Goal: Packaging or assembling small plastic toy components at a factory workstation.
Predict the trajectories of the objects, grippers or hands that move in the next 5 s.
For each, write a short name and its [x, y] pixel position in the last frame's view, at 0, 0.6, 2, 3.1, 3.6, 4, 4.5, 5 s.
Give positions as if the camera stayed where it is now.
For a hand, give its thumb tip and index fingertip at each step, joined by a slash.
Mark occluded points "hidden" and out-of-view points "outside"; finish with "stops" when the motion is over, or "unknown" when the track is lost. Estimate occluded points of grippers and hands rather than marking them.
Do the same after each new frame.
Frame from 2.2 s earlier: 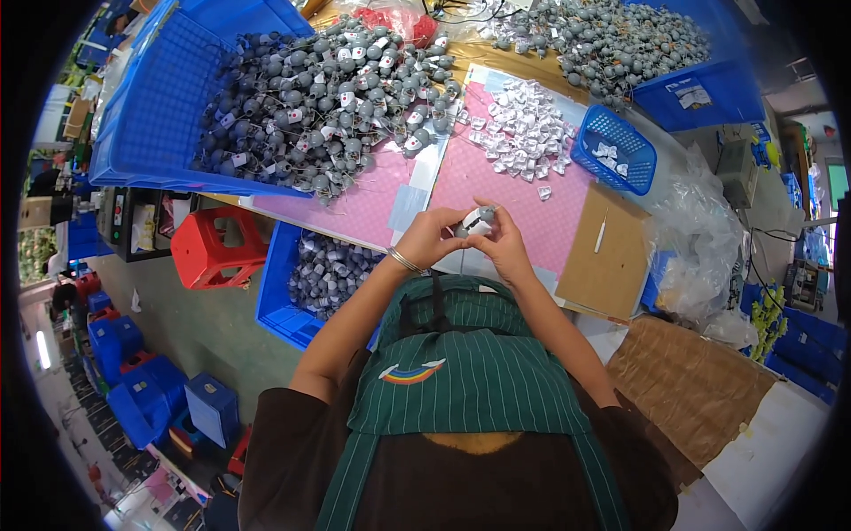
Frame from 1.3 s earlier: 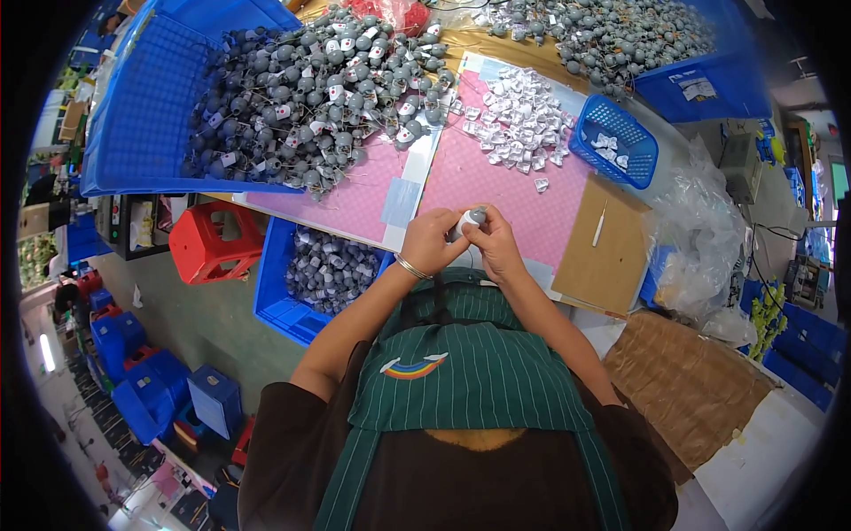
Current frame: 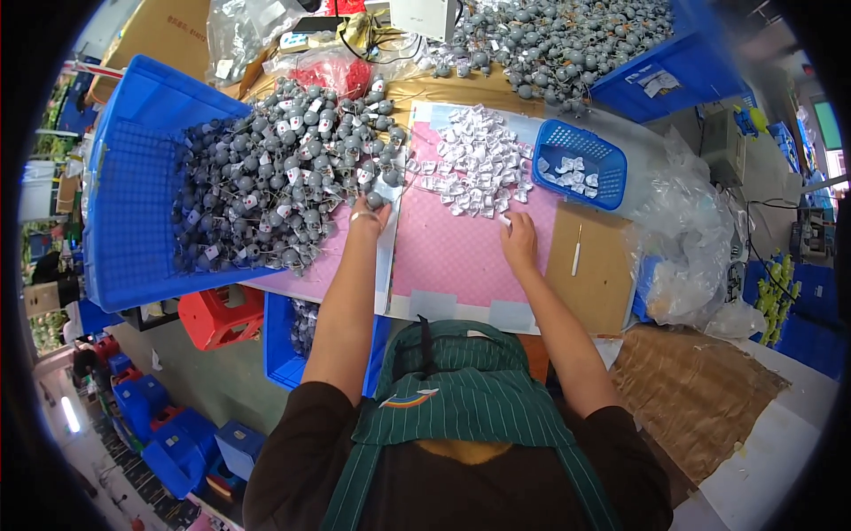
gray plastic toy figure: [375, 202] [396, 303] [427, 272] [437, 290] [336, 310] hidden hidden hidden
gray plastic toy figure: hidden hidden hidden hidden hidden hidden [306, 208] [373, 269]
white plastic shell piece: hidden hidden [436, 275] [437, 289] [338, 310] hidden hidden hidden
pile of white plastic shell pieces: [479, 162] [467, 174] [474, 209] stops
left hand: [361, 194]/[373, 194] [394, 301]/[394, 293] [422, 292]/[422, 261] [430, 308]/[435, 285] [341, 316]/[337, 304] [322, 227]/[313, 227] [325, 213]/[302, 208] [365, 279]/[355, 268]
right hand: [502, 224]/[508, 214] [464, 123]/[471, 109] [434, 284]/[446, 263] [434, 295]/[436, 272] [462, 287]/[467, 268] [493, 264]/[499, 252] [493, 266]/[501, 255] [490, 274]/[496, 263]

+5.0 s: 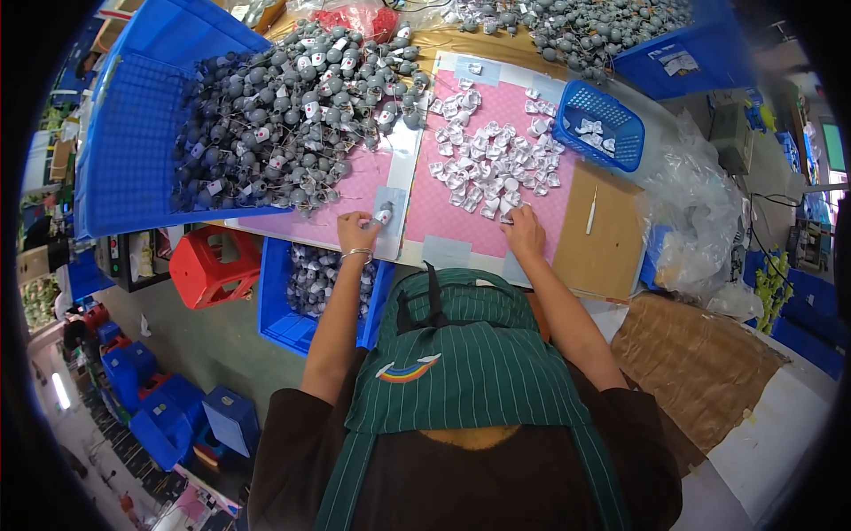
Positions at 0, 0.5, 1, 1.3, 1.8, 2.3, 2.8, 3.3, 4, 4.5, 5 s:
gray plastic toy figure: [383, 215] [380, 209] [431, 212] [454, 207] [464, 215] [464, 223] [458, 222] [445, 220] hidden hidden hidden
white plastic shell piece: hidden hidden [501, 200] [469, 206] [476, 216] [471, 224] [458, 221] [443, 222] hidden hidden hidden
left hand: [375, 226]/[364, 213] [377, 219]/[373, 208] [430, 220]/[427, 207] [456, 227]/[452, 198] [458, 232]/[455, 207] [463, 243]/[465, 207] [459, 241]/[455, 212] [446, 230]/[435, 215] [328, 214]/[328, 216] [312, 208]/[291, 215] [339, 212]/[328, 202]
right hand: [504, 227]/[512, 216] [507, 208]/[510, 202] [498, 207]/[504, 200] [470, 216]/[473, 200] [468, 231]/[477, 212] [460, 232]/[466, 211] [453, 227]/[456, 216] [445, 228]/[447, 210] [507, 224]/[511, 216] stops

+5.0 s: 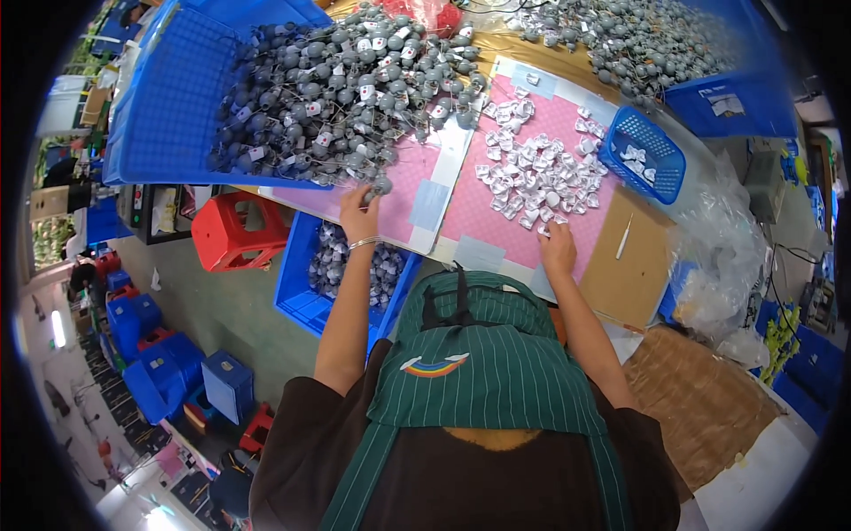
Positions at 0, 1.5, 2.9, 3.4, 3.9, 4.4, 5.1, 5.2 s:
gray plastic toy figure: hidden hidden [413, 160] [476, 194] [496, 204] [506, 246] [530, 273] [530, 273]
white plastic shell piece: [544, 230] [525, 231] [505, 198] [490, 197] [499, 204] [508, 239] hidden hidden
left hand: [376, 198]/[366, 187] [437, 211]/[440, 205] [413, 170]/[410, 148] [473, 216]/[471, 189] [492, 227]/[493, 203] [491, 262]/[495, 245] [497, 233]/[483, 221] [497, 234]/[485, 224]
right hand: [542, 235]/[549, 229] [527, 238]/[532, 224] [504, 205]/[505, 189] [488, 209]/[493, 193] [496, 212]/[504, 195] [502, 244]/[509, 234] [522, 215]/[529, 209] [519, 216]/[529, 209]

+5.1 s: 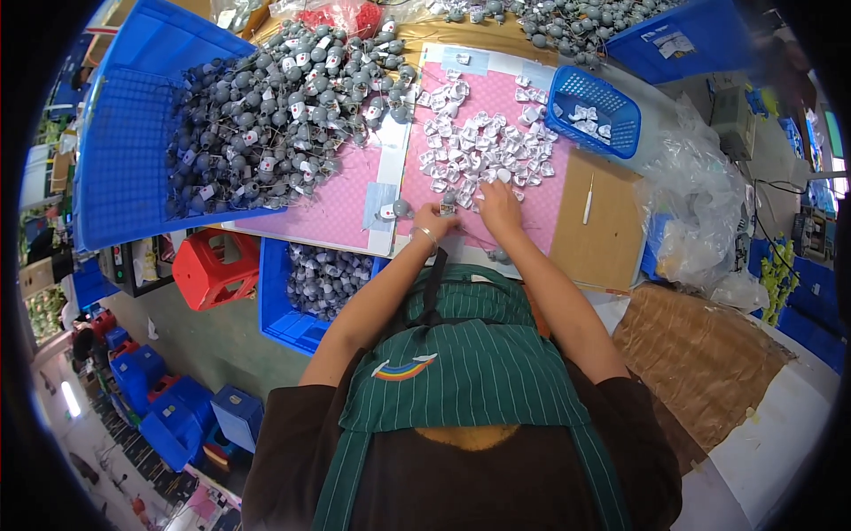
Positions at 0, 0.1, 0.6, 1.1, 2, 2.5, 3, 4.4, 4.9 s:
gray plastic toy figure: [448, 206] [446, 208] [447, 210] [456, 210] [464, 212] [466, 217] [454, 222] [454, 222] hidden
gray plastic toy figure: [395, 210] [395, 210] [395, 210] [395, 210] [395, 210] [395, 210] [395, 207] [452, 203] [446, 222]
white plastic shell piece: hidden hidden [484, 205] [466, 218] [471, 218] [467, 216] [459, 215] hidden hidden
white plastic shell piece: hidden hidden hidden hidden hidden hidden [488, 217] [464, 207] [456, 219]
left hand: [459, 220]/[443, 211] [458, 222]/[445, 214] [461, 226]/[450, 211] [466, 232]/[452, 204] [472, 232]/[458, 207] [474, 239]/[467, 220] [426, 218]/[417, 219] [451, 215]/[452, 194] [458, 234]/[454, 202]
right hand: [479, 199]/[485, 192] [477, 200]/[485, 191] [483, 212]/[488, 203] [470, 222]/[473, 215] [471, 226]/[479, 217] [469, 223]/[475, 206] [478, 231]/[486, 215] [460, 216]/[470, 202] [451, 225]/[455, 203]

